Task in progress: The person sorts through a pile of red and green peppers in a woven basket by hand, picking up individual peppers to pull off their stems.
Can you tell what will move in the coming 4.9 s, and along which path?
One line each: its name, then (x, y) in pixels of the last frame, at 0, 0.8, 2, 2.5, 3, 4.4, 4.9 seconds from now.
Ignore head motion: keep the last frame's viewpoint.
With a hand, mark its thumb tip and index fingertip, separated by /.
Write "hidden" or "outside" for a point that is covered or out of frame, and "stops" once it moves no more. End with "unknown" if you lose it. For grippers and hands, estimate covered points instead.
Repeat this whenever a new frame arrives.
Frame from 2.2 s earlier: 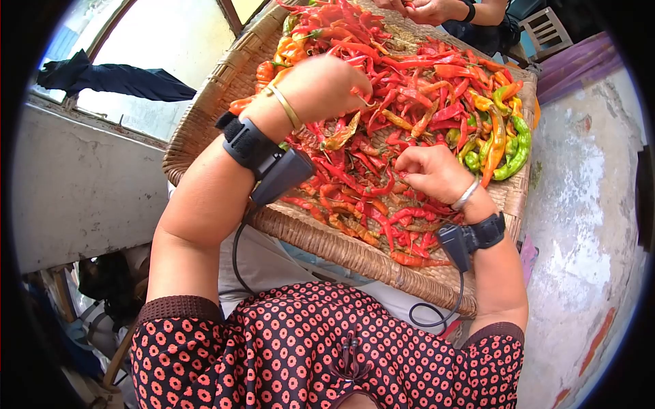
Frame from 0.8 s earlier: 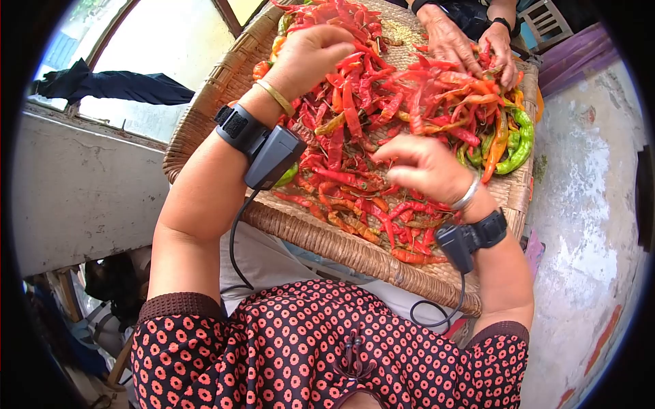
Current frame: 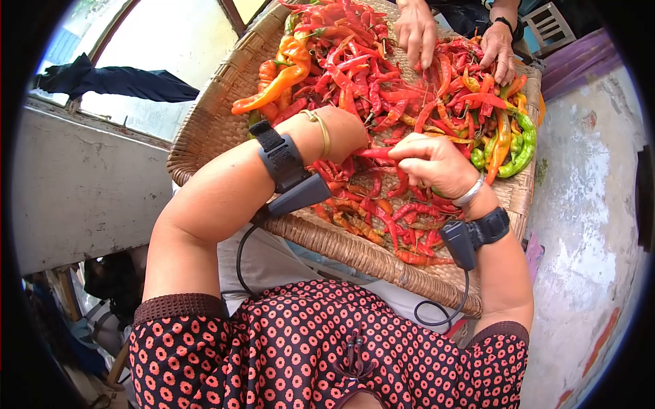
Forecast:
left hand: (337, 158)/(346, 154) (402, 102)/(399, 108) (368, 120)/(368, 120) (357, 65)/(356, 51) (357, 143)/(376, 137) (364, 126)/(375, 123) (360, 136)/(372, 139)
right hand: (402, 165)/(391, 159) (432, 141)/(415, 133) (428, 136)/(417, 121) (410, 163)/(400, 148) (413, 164)/(404, 151) (425, 152)/(418, 146) (416, 175)/(415, 163)

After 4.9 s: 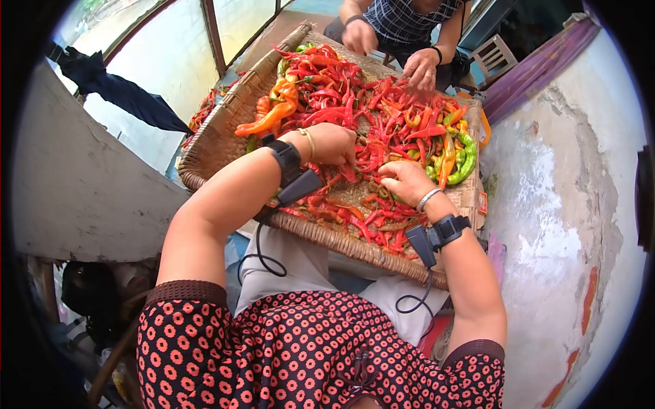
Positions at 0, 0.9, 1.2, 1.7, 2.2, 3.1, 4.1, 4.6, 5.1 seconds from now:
left hand: (337, 157)/(346, 159) (324, 153)/(320, 152) (342, 162)/(345, 158) (370, 165)/(376, 154) (338, 134)/(337, 119) (346, 103)/(349, 91) (350, 153)/(349, 137) (350, 157)/(341, 147) (372, 155)/(369, 159)
right hand: (382, 182)/(380, 174) (371, 179)/(367, 172) (373, 162)/(367, 161) (381, 156)/(374, 155) (401, 151)/(398, 143) (398, 164)/(399, 159) (379, 164)/(379, 142) (378, 176)/(376, 166) (402, 146)/(399, 144)

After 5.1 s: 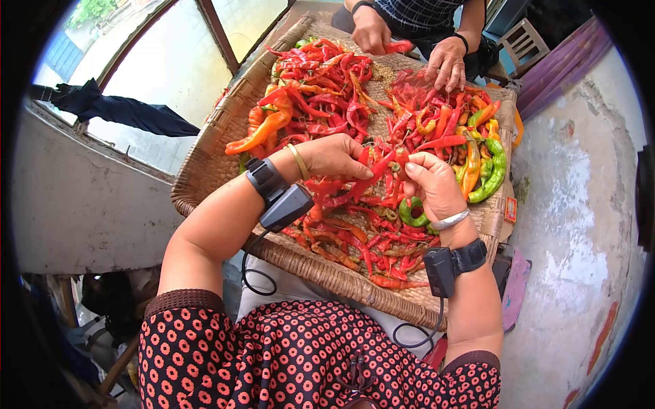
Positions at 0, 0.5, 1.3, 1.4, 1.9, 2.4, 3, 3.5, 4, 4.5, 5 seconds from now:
red chili pepper: hidden hidden hidden hidden hidden hidden hidden hidden (385, 185) (373, 117) hidden
left hand: (371, 175)/(368, 179) (361, 172)/(358, 175) (372, 177)/(372, 173) (367, 171)/(365, 170) (376, 170)/(380, 153) (371, 129)/(373, 131) (342, 208)/(343, 198) (360, 143)/(365, 133) (384, 188)/(386, 184) (363, 125)/(366, 120) (370, 203)/(372, 197)
right hand: (407, 165)/(404, 162) (416, 158)/(413, 158) (385, 176)/(383, 179) (390, 171)/(386, 175) (388, 180)/(385, 182) (403, 170)/(398, 160) (383, 206)/(388, 200) (379, 205)/(383, 198) (388, 189)/(386, 190) (392, 188)/(385, 184) (383, 193)/(378, 194)

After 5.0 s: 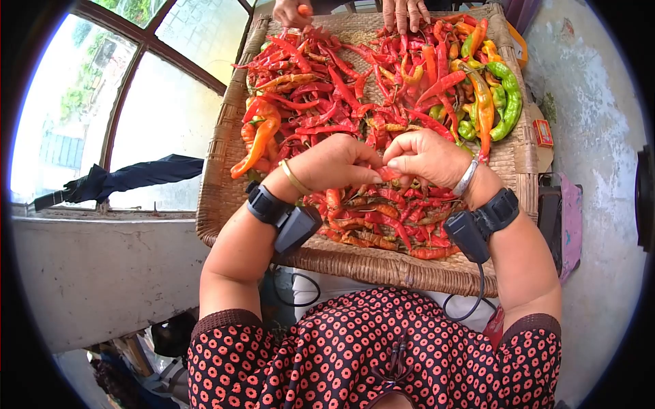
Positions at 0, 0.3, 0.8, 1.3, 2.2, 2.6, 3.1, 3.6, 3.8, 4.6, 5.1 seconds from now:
orange-red pepper: (386, 174) (359, 88) hidden hidden hidden hidden hidden hidden hidden hidden hidden
left hand: (377, 180)/(379, 172) (337, 105)/(341, 101) (346, 188)/(343, 176) (364, 138)/(365, 137) (337, 103)/(334, 94) (336, 141)/(336, 125) (330, 137)/(333, 127) (361, 134)/(366, 130) (367, 141)/(373, 137) (340, 153)/(333, 147) (340, 92)/(330, 72)
right hand: (388, 164)/(384, 166) (411, 118)/(406, 125) (392, 212)/(388, 205) (388, 171)/(381, 167) (397, 147)/(391, 122) (396, 161)/(395, 153) (397, 159)/(396, 151) (383, 158)/(380, 145) (380, 166)/(380, 161) (392, 144)/(390, 149) (392, 147)/(392, 151)

